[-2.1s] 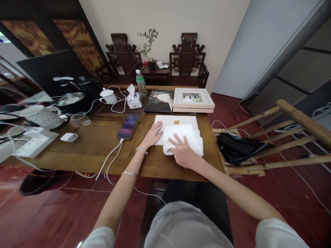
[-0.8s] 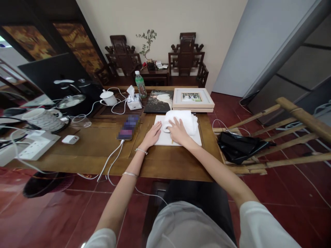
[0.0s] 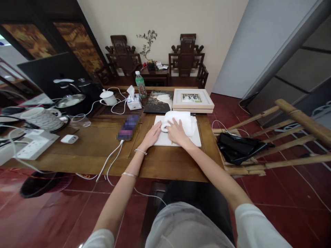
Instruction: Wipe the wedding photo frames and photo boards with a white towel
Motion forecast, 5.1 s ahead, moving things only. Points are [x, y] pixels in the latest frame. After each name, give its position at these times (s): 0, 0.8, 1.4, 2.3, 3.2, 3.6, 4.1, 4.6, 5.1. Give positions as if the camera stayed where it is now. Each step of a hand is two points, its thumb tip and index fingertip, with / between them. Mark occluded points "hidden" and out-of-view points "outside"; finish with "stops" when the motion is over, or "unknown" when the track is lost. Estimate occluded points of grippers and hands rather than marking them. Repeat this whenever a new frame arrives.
white towel: [178, 123] [177, 122] [197, 119] [198, 123] [197, 122] [202, 144] [197, 123] [202, 144] [197, 125]
right hand: [170, 132]/[165, 129] [169, 124]/[165, 123] [192, 121]/[186, 122] [196, 131]/[187, 128] [196, 131]/[186, 127] [202, 158]/[191, 157] [196, 131]/[186, 128] [202, 157]/[190, 156] [195, 135]/[186, 132]

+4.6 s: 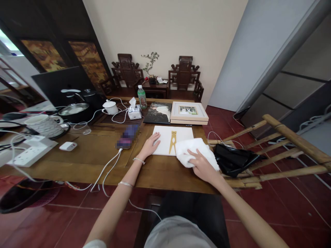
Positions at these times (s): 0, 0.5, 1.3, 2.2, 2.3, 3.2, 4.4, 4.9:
white towel: [197, 154] [192, 136] [191, 133] [192, 136] [191, 134] [192, 135] [183, 135] [181, 145]
right hand: [197, 167]/[186, 166] [190, 145]/[182, 142] [189, 140]/[181, 137] [188, 146]/[182, 143] [186, 142]/[181, 139] [186, 140]/[183, 138] [175, 140]/[171, 137] [174, 156]/[167, 151]

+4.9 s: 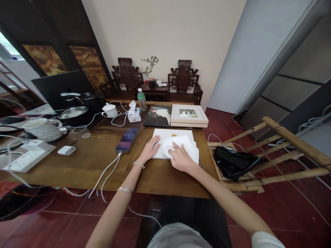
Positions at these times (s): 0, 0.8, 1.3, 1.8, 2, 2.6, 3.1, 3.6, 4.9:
white towel: [181, 148] [179, 157] [176, 136] [177, 145] [175, 136] [180, 130] [196, 148] [193, 138] [193, 144]
right hand: [174, 159]/[167, 155] [170, 169]/[163, 164] [166, 142]/[163, 139] [167, 151]/[164, 151] [165, 138]/[164, 138] [170, 129]/[169, 128] [192, 154]/[188, 155] [188, 141]/[184, 141] [187, 151]/[182, 146]

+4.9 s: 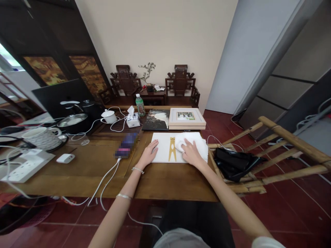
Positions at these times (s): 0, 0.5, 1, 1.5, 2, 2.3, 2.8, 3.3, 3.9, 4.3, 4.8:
white towel: [191, 146] [192, 147] [193, 153] [188, 141] [182, 158] [179, 148] [176, 149] [175, 143] [176, 160] [175, 140] [172, 153]
right hand: [185, 153]/[180, 149] [187, 153]/[184, 152] [187, 163]/[181, 159] [182, 144]/[178, 144] [176, 171]/[168, 167] [173, 158]/[168, 156] [167, 160]/[162, 156] [167, 151]/[163, 149] [166, 171]/[160, 166] [166, 148]/[163, 144] [165, 163]/[161, 164]

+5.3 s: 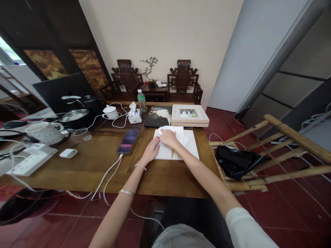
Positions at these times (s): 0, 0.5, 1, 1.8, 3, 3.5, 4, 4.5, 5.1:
white towel: [171, 134] [186, 133] [201, 159] [197, 149] [193, 143] [179, 143] [180, 145] [178, 141] [178, 141]
right hand: [162, 136]/[161, 135] [178, 132]/[175, 132] [196, 168]/[191, 169] [191, 159]/[186, 156] [188, 147]/[186, 148] [170, 153]/[165, 150] [173, 154]/[168, 152] [170, 149]/[164, 146] [169, 149]/[165, 146]

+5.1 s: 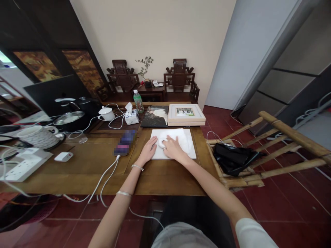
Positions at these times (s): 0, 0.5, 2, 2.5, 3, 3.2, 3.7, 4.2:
white towel: [175, 141] [175, 157] [164, 132] [190, 132] [194, 146] [190, 135] [192, 142] [193, 144]
right hand: [166, 149]/[162, 146] [165, 168]/[160, 164] [155, 134]/[154, 134] [185, 132]/[181, 131] [189, 151]/[186, 152] [185, 136]/[182, 137] [186, 149]/[182, 149] [187, 149]/[184, 150]

